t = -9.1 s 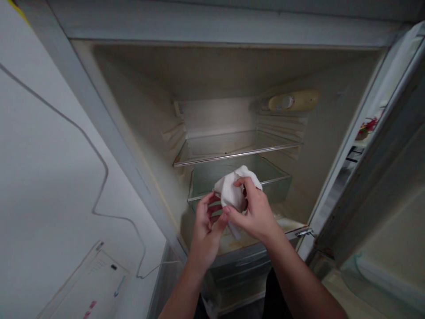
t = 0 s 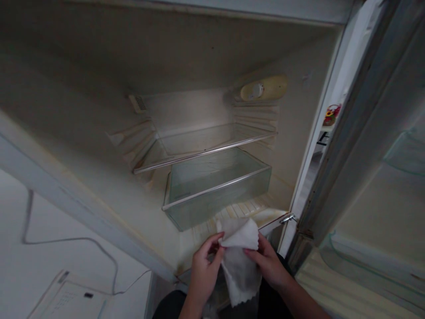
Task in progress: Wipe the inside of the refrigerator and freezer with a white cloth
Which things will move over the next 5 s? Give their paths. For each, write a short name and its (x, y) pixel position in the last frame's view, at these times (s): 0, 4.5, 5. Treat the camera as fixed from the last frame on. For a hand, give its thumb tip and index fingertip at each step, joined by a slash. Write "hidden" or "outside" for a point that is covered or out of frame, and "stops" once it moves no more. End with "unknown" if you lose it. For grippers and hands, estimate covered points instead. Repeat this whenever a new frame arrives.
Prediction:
white cloth: (240, 259) (190, 197) (190, 190)
left hand: (224, 247)/(224, 237) (170, 252)/(171, 251) (167, 253)/(169, 253)
right hand: (246, 253)/(243, 233) (183, 202)/(182, 193) (182, 192)/(180, 182)

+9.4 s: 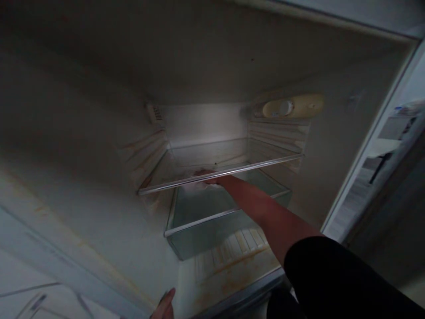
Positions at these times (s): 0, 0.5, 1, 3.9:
white cloth: hidden hidden (243, 182) (192, 230)

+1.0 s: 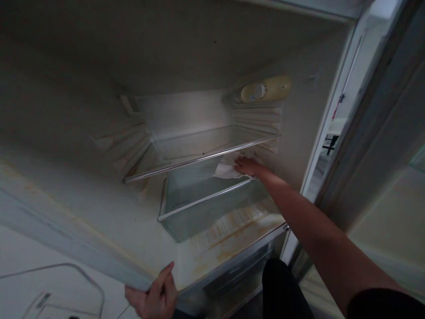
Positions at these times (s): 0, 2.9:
white cloth: (230, 167) (184, 214)
right hand: (235, 166)/(234, 162) (172, 237)/(161, 223)

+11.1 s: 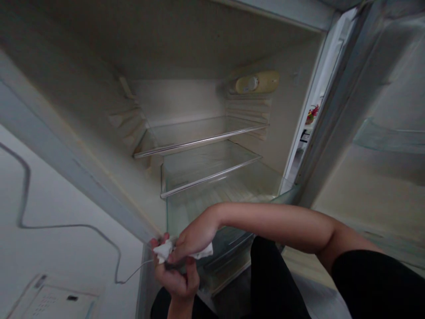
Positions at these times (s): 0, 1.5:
white cloth: (174, 251) (169, 244)
right hand: (170, 272)/(187, 268) (167, 268)/(187, 257)

